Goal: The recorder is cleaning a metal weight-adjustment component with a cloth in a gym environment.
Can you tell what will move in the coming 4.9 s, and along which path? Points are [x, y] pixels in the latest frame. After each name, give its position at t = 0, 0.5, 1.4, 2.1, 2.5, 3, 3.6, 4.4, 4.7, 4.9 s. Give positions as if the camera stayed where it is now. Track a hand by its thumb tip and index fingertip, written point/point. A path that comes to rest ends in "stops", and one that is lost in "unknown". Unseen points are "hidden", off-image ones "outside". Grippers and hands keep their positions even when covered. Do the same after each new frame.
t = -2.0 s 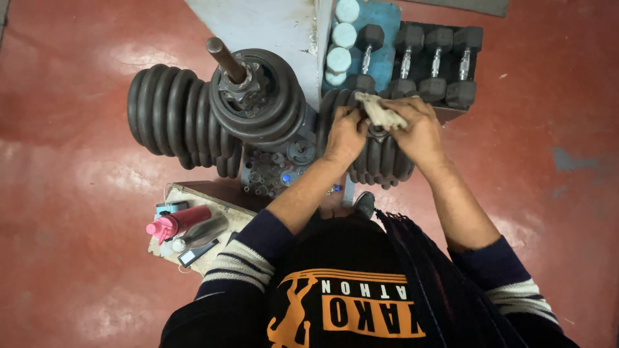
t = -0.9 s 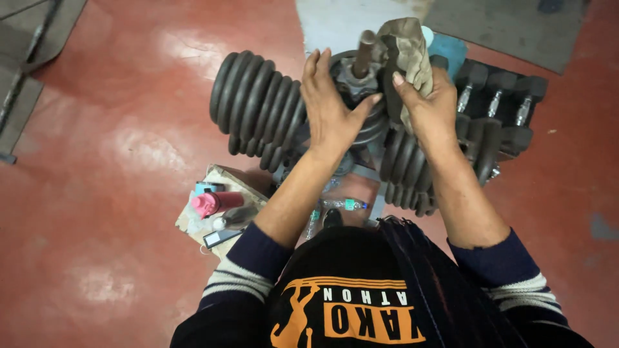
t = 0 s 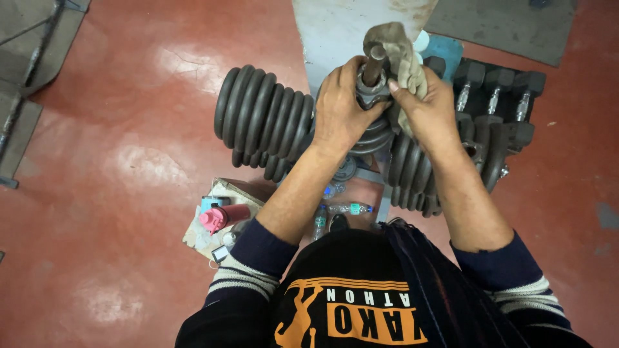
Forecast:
beige cleaning cloth: [401, 62] [397, 66] [523, 48] [402, 121] [397, 126] [401, 124] [422, 85] [385, 78] [395, 55] [423, 53]
star-shaped metal collar: [372, 85] [371, 90] [463, 48] [408, 143] [404, 147] [405, 146] hidden hidden hidden [418, 145]
star-shaped metal collar: hidden hidden hidden [338, 87] [338, 87] [338, 87] [338, 87] [360, 94] [362, 80] [373, 58]
left hand: [383, 103]/[361, 55] [385, 102]/[364, 56] [452, 69]/[434, 10] [412, 151]/[389, 137] [405, 154]/[389, 133] [405, 159]/[386, 127] [411, 168]/[409, 132] [373, 108]/[344, 67] [376, 96]/[346, 54] [389, 80]/[351, 30]
right hand: [392, 85]/[394, 74] [387, 86]/[390, 66] [493, 39]/[495, 48] [422, 135]/[408, 115] [418, 142]/[402, 124] [422, 140]/[408, 122] [437, 107]/[427, 82] [378, 95]/[382, 69] [385, 82]/[387, 62] [405, 63]/[405, 44]

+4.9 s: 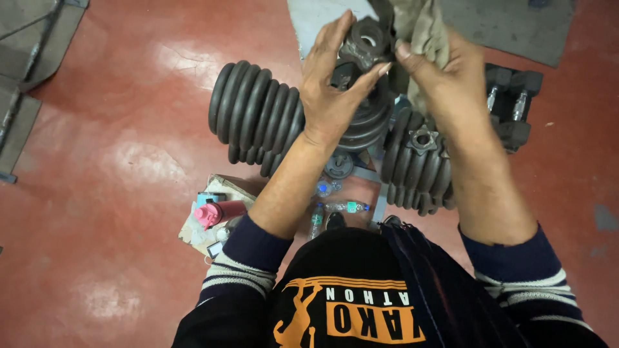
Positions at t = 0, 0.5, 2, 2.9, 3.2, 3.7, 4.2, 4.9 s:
beige cleaning cloth: [421, 41] [520, 54] [448, 101] [447, 107] [439, 107] [397, 122] [408, 118] [390, 71]
star-shaped metal collar: [368, 43] [454, 43] [401, 125] [410, 125] [403, 129] [398, 138] [406, 133] [402, 129]
star-shaped metal collar: hidden hidden [328, 79] [328, 79] [328, 79] [328, 79] [328, 79] [343, 91]
left hand: [385, 69]/[346, 16] [455, 85]/[420, 17] [400, 142]/[385, 116] [407, 146]/[394, 118] [399, 148]/[387, 122] [400, 152]/[387, 123] [397, 153]/[386, 125] [352, 105]/[320, 69]
right hand: [402, 51]/[402, 32] [489, 49]/[492, 29] [445, 117]/[448, 93] [444, 123]/[449, 100] [439, 125]/[441, 101] [413, 137]/[405, 116] [421, 132]/[414, 115] [391, 92]/[392, 65]

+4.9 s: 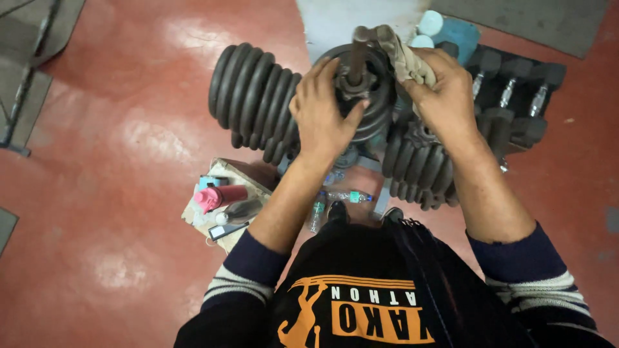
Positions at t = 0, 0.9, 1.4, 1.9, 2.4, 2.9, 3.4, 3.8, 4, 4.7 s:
beige cleaning cloth: [406, 60] [442, 49] [496, 47] [493, 70] [476, 66] [419, 88] [402, 84] [379, 116] [376, 120] [365, 124]
star-shaped metal collar: [355, 81] [394, 24] [419, 58] [439, 84] [454, 106] [404, 123] [380, 115] hidden hidden hidden
left hand: [364, 96]/[332, 57] [411, 59]/outside [470, 94]/[481, 25] [486, 111]/[461, 66] [464, 132]/[435, 79] [423, 134]/[394, 92] [380, 113]/[372, 90] [358, 118]/[362, 98] [364, 124]/[372, 111] [323, 116]/[366, 107]
right hand: [405, 83]/[408, 53] [423, 67]/[425, 56] [497, 81]/[517, 27] [487, 111]/[485, 79] [490, 79]/[477, 66] [417, 127]/[405, 103] [394, 121]/[400, 85] [376, 157]/[392, 115] [373, 153]/[382, 115] [347, 172]/[342, 135]

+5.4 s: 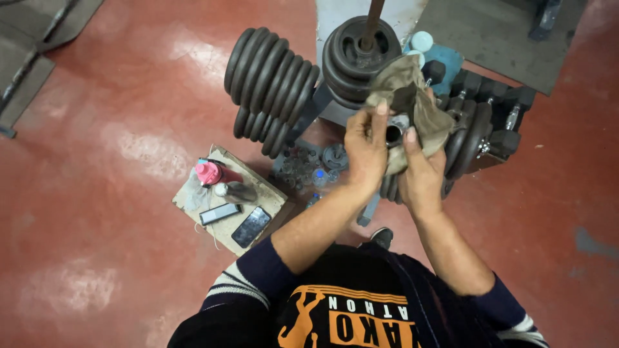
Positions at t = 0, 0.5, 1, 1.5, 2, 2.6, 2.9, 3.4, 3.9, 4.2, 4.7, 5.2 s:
beige cleaning cloth: [414, 102] [420, 102] [386, 139] [404, 163] [385, 147] [395, 156] [376, 149] [382, 161] [392, 165] [408, 141] [431, 131] [453, 115]
star-shaped metal collar: [395, 131] [403, 146] [391, 151] [379, 156] [376, 166] [372, 140] [374, 141] [379, 143] [383, 144] [376, 147] [383, 149] [410, 128]
left hand: [382, 109]/[388, 117] [395, 121]/[406, 131] [379, 136]/[400, 130] [376, 126]/[395, 128] [355, 117]/[391, 129] [356, 115]/[379, 123] [351, 119]/[385, 117] [351, 122]/[385, 131] [374, 119]/[392, 135] [359, 119]/[384, 130] [365, 116]/[385, 128] [403, 121]/[400, 116]
right hand: [412, 130]/[428, 98] [417, 118]/[411, 113] [383, 165]/[387, 142] [396, 194]/[400, 172] [393, 163]/[388, 145] [409, 183]/[392, 160] [393, 182]/[372, 154] [385, 187]/[374, 152] [403, 179]/[394, 159] [411, 151]/[424, 139] [412, 138]/[418, 121] [441, 116]/[441, 101]

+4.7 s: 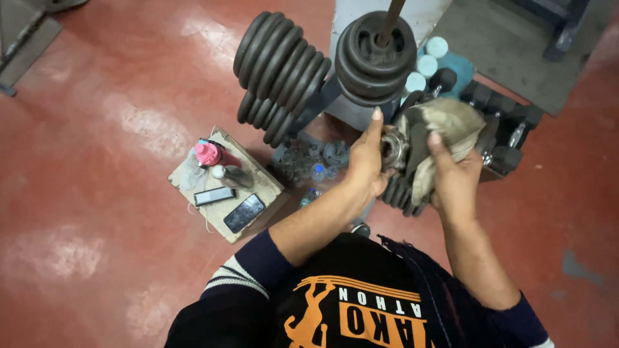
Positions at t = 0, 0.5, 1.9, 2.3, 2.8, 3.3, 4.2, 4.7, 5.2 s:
beige cleaning cloth: [443, 135] [467, 121] [463, 19] [390, 73] [396, 66] [403, 59] [407, 17] [465, 2] [408, 6]
star-shaped metal collar: [391, 150] [421, 131] [373, 71] [357, 74] [362, 74] [367, 72] [370, 73] [369, 66] [369, 67]
left hand: [377, 114]/[395, 128] [416, 123]/[412, 118] [364, 66]/[361, 59] [344, 69]/[346, 65] [349, 67]/[350, 63] [355, 69]/[356, 64] [359, 62]/[361, 56] [356, 59]/[359, 55] [354, 61]/[359, 58]
right hand: [423, 140]/[431, 124] [456, 122]/[456, 106] [459, 43]/[485, 3] [405, 95]/[387, 69] [418, 86]/[395, 64] [423, 82]/[422, 45] outside outside [404, 33]/[412, 16]

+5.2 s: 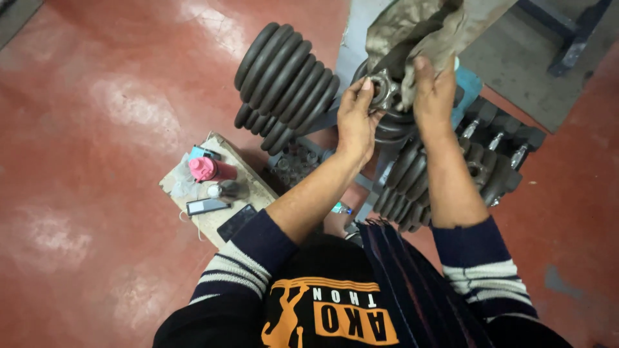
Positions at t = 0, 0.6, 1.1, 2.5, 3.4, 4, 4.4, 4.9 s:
beige cleaning cloth: [426, 34] [432, 37] [416, 80] [420, 108] [438, 122] [472, 162] [542, 169] [550, 163]
star-shaped metal collar: [445, 147] [445, 147] [445, 147] [445, 147] [445, 147] [445, 147] [437, 145] [420, 149]
star-shaped metal collar: [381, 91] [378, 94] [378, 91] [422, 40] [421, 81] [436, 80] stops
left hand: [366, 84]/[371, 80] [365, 85]/[369, 81] [364, 87]/[366, 82] [411, 31]/[407, 14] [418, 58]/[417, 55] [434, 135]/[442, 124] [459, 160]/[470, 126] [438, 163]/[458, 132]
right hand: [420, 61]/[429, 43] [434, 89]/[424, 51] [417, 110]/[404, 94] [421, 141]/[413, 110] [430, 151]/[438, 122] [466, 198]/[475, 170] [533, 190]/[553, 167] [543, 182]/[558, 161]

